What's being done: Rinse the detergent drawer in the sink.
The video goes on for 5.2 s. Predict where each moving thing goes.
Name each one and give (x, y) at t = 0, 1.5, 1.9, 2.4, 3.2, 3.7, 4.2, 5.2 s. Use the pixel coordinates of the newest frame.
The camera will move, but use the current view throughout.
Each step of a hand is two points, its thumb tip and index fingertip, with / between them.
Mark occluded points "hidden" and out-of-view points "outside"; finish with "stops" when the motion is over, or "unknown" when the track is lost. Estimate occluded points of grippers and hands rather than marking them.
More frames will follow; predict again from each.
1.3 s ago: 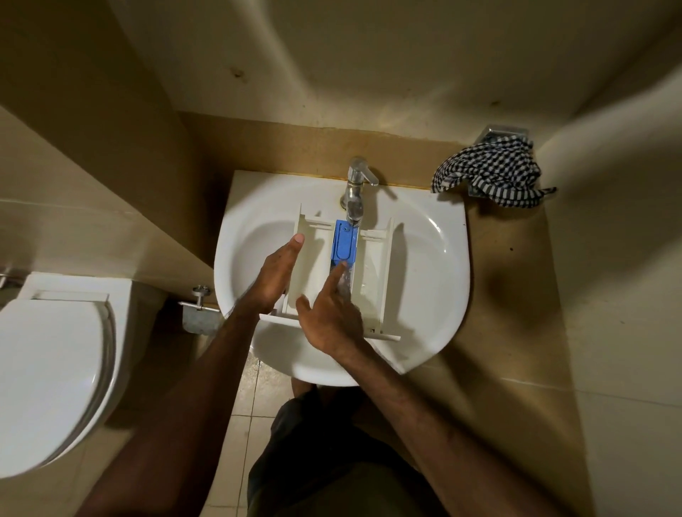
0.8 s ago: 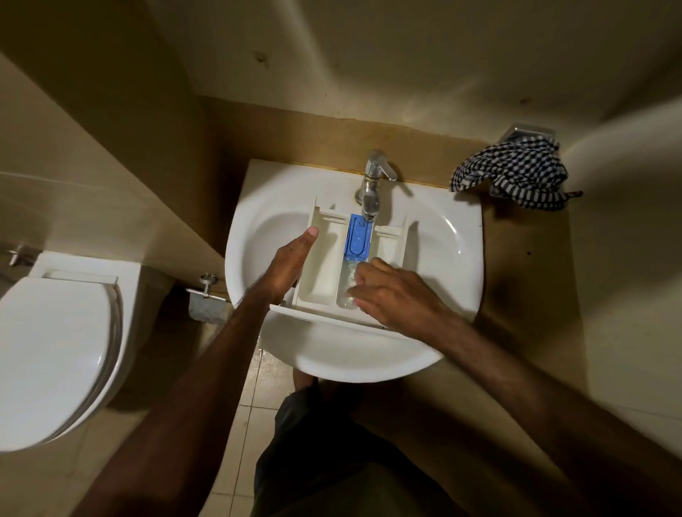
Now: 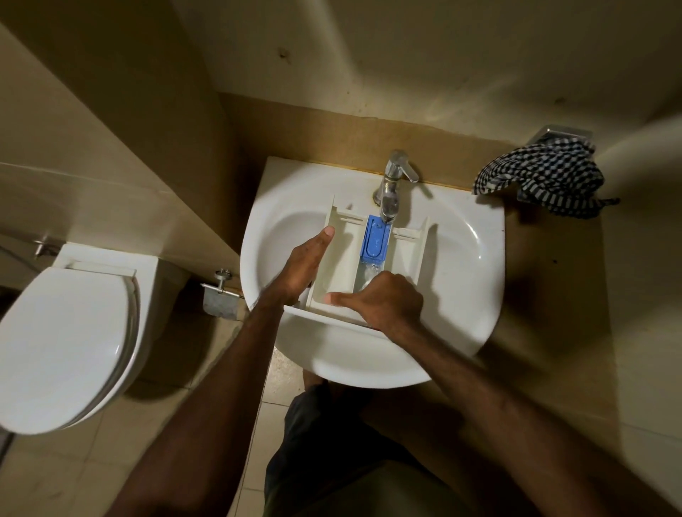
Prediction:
white detergent drawer with blue insert: (370, 272) (369, 274) (369, 273) (369, 267) (382, 279) (403, 286) (416, 281) (413, 283)
left hand: (332, 227)/(343, 231) (330, 224)/(345, 234) (332, 227)/(346, 236) (331, 234)/(341, 239) (349, 273)/(354, 273) (371, 281)/(375, 279) (375, 281)/(384, 262) (377, 294)/(384, 275)
right hand: (322, 293)/(373, 299) (360, 319)/(406, 312) (384, 324)/(423, 315) (346, 303)/(350, 299) (350, 314)/(357, 315) (435, 290)/(441, 285) (455, 289)/(449, 285) (454, 292)/(454, 283)

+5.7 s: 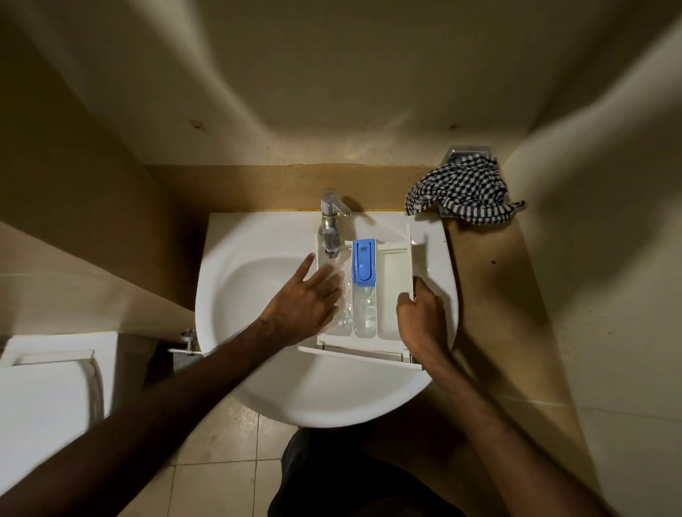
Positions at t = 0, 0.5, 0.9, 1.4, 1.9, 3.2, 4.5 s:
white detergent drawer with blue insert: (364, 296) (356, 298) (359, 296) (361, 295) (357, 296) (331, 307) (338, 306)
left hand: (330, 307)/(330, 290) (325, 290)/(330, 262) (327, 297)/(317, 284) (340, 316)/(325, 321) (350, 316)/(340, 301) (306, 316)/(307, 309) (358, 298)/(373, 284)
right hand: (404, 299)/(396, 288) (392, 308)/(381, 295) (398, 304)/(387, 288) (403, 299)/(394, 284) (395, 296)/(388, 300) (391, 267)/(380, 278) (386, 317)/(378, 325)

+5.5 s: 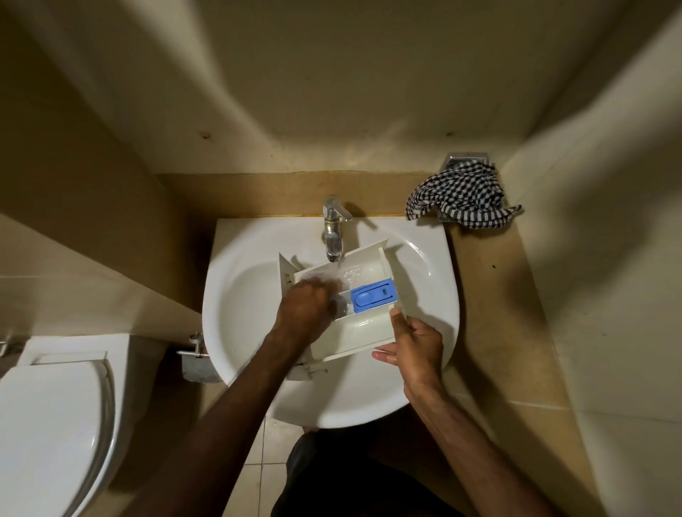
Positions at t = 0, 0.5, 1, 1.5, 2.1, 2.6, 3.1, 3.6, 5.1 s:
white detergent drawer with blue insert: (341, 305) (346, 303) (359, 311) (371, 312) (361, 311) stops
left hand: (331, 299)/(338, 279) (334, 302)/(346, 265) (310, 313)/(321, 324) (331, 311)/(339, 312) (325, 259)/(323, 264) (325, 261)/(323, 277) (326, 271)/(327, 281) (330, 280)/(331, 281) (333, 288)/(330, 303)
right hand: (394, 313)/(387, 318) (398, 312)/(393, 316) (403, 314)/(411, 317) (387, 284)/(419, 265) (373, 287)/(428, 257) (370, 288)/(421, 259) (367, 289)/(421, 259) (368, 288)/(424, 259) (365, 288)/(426, 269)

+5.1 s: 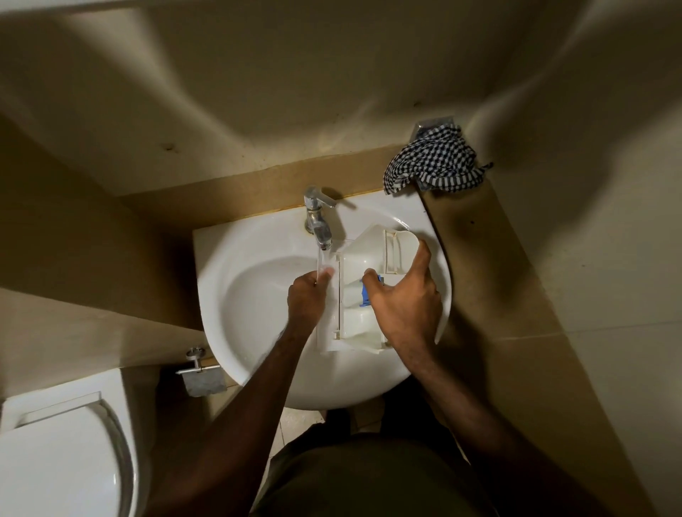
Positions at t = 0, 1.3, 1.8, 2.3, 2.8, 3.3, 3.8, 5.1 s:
white detergent drawer with blue insert: (362, 292) (369, 266) (362, 268) (370, 261) (369, 261) (372, 269) stops
left hand: (330, 274)/(330, 290) (330, 253)/(325, 267) (340, 253)/(336, 246) (319, 254)/(322, 256) (320, 254)/(327, 257) (327, 252)/(330, 263) (326, 259)/(332, 259) (326, 273)/(336, 277)
right hand: (369, 270)/(421, 240) (384, 247)/(430, 248) (372, 292)/(371, 231) (375, 271)/(378, 234) (377, 272)/(377, 230) (378, 266)/(400, 232) (376, 270)/(405, 242) (383, 257)/(409, 245)

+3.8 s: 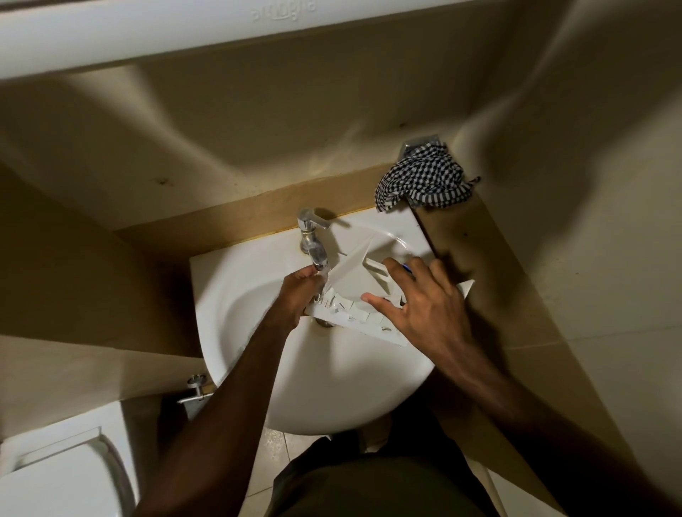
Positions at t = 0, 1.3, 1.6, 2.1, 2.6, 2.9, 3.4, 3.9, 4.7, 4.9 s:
white detergent drawer with blue insert: (368, 290) (371, 291) (372, 296) (380, 308) (365, 324) (335, 321) (322, 308) (331, 306) stops
left hand: (323, 279)/(329, 279) (324, 293)/(333, 296) (329, 295)/(340, 297) (320, 325)/(328, 322) (300, 299)/(322, 304) (288, 304)/(300, 303) (297, 314)/(272, 297) (304, 310)/(288, 289) stops
right hand: (372, 289)/(399, 260) (378, 276)/(403, 262) (382, 277)/(402, 273) (403, 292)/(413, 287) (394, 287)/(391, 287) (363, 277)/(363, 278) (339, 260)/(341, 240) (347, 264)/(344, 251) (338, 271)/(336, 251) (331, 296)/(337, 264)

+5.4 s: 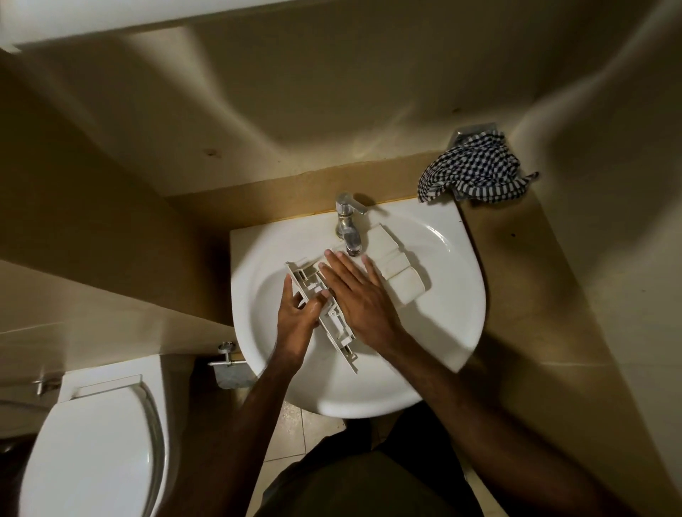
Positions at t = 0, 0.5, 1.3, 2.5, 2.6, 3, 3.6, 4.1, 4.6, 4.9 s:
white detergent drawer with blue insert: (357, 290) (356, 287) (354, 288) (352, 288) (352, 289) (359, 298) (379, 299) (418, 284) (439, 261) (421, 257)
left hand: (325, 291)/(309, 269) (325, 290)/(308, 270) (325, 292)/(309, 272) (322, 293)/(303, 269) (322, 294)/(302, 269) (328, 296)/(318, 282) (353, 289)/(337, 289) (310, 226)/(317, 210) (327, 238)/(356, 224) (337, 265)/(358, 224)
right hand: (342, 293)/(332, 266) (367, 297)/(388, 265) (388, 291)/(424, 277) (399, 268)/(425, 288) (403, 263)/(424, 275) (424, 261)/(415, 282) (349, 357)/(363, 308) (455, 275)/(441, 259) (501, 235)/(476, 221) (477, 223)/(452, 216)

